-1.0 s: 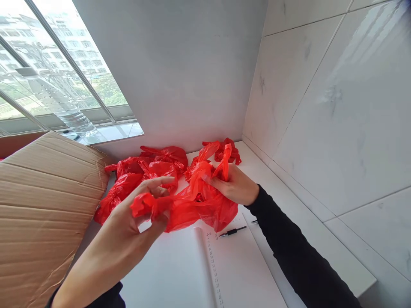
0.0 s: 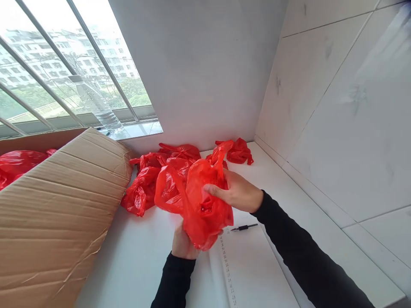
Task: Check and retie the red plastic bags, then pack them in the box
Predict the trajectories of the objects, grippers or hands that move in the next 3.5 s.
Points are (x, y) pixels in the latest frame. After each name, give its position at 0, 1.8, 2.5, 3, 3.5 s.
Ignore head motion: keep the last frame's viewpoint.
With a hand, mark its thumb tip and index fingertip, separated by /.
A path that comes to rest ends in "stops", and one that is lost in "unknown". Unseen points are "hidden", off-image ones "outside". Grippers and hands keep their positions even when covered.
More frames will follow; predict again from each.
red plastic bag of snack packets: (200, 205) (189, 206) (203, 209) (199, 209) (203, 218)
right hand: (203, 188)/(206, 183) (206, 188)/(206, 185) (206, 199)/(201, 195) (201, 196)/(204, 197) (206, 220)/(203, 215)

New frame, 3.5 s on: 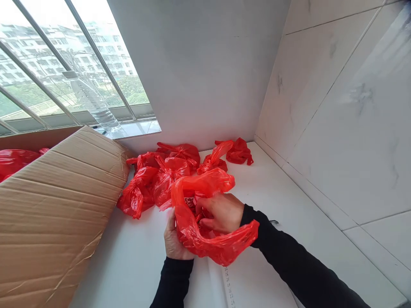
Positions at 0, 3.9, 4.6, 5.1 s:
red plastic bag of snack packets: (202, 221) hidden (200, 224) (245, 215)
right hand: (205, 223)/(202, 217) (202, 195)/(204, 161) (202, 254)/(183, 198) (243, 159)/(225, 176)

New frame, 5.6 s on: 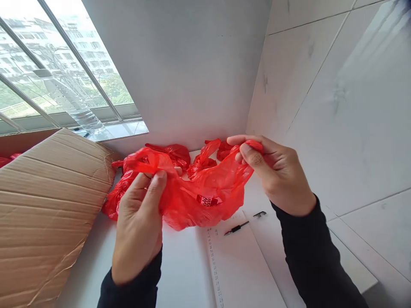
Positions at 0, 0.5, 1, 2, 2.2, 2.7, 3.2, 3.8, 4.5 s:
red plastic bag of snack packets: (200, 198) (197, 211) (196, 217) (171, 222) (175, 223) (192, 220) (180, 202) (126, 227) (91, 249)
red plastic bag of snack packets: (203, 160) (203, 160) (203, 160) (203, 160) (203, 160) (203, 160) (203, 160) (203, 160) (198, 173)
right hand: (241, 149)/(228, 145) (215, 172)/(206, 169) (196, 187)/(189, 169) (195, 200)/(197, 202) (189, 195)/(187, 187) (185, 203)/(181, 199) (191, 183)/(197, 183) (178, 213)/(185, 212) (203, 181)/(200, 178)

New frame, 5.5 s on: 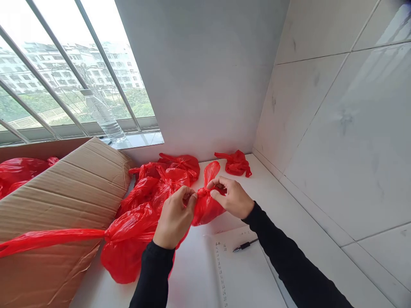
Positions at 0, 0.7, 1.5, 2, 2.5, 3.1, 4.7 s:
red plastic bag of snack packets: (205, 205) (202, 201) (189, 203) (191, 210) (189, 210) (200, 213) (203, 237)
left hand: (197, 194)/(195, 200) (195, 196)/(193, 190) (161, 190)/(160, 196) (176, 191)/(177, 191) (161, 191)/(167, 191) (158, 193)/(157, 202) unknown
right hand: (213, 193)/(209, 190) (207, 194)/(210, 193) (219, 182)/(216, 182) (211, 219)/(198, 214) (227, 179)/(230, 178) (220, 208)/(220, 203) (229, 211)/(254, 222)

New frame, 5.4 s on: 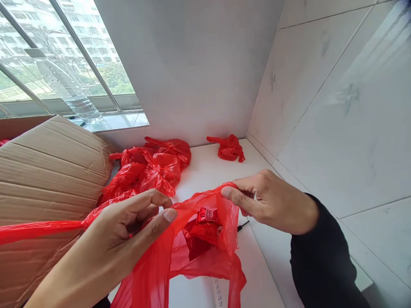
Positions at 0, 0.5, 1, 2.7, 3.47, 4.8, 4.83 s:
red plastic bag of snack packets: (196, 240) (182, 243) (183, 247) (180, 243) (179, 249) (187, 247) (187, 247)
right hand: (224, 190)/(250, 210) (203, 253)/(204, 245) (202, 232)/(201, 228) (202, 244)/(201, 238) (206, 222)/(197, 220) (201, 218)/(208, 226) (201, 218)/(207, 226)

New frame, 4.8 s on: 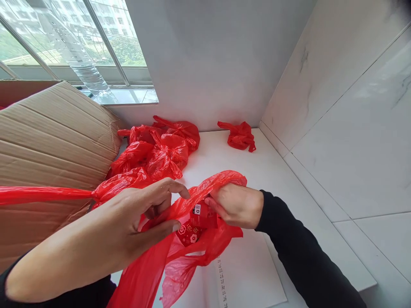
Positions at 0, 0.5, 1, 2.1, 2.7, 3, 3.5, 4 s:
left hand: (174, 220)/(183, 198) (179, 212)/(186, 196) (184, 208)/(192, 193) (181, 197)/(187, 182) (182, 198)/(188, 184) (185, 198)/(189, 182) stops
right hand: (208, 200)/(213, 209) (216, 201)/(211, 195) (214, 194)/(209, 193) (217, 185)/(222, 195) (218, 207)/(207, 202) unknown

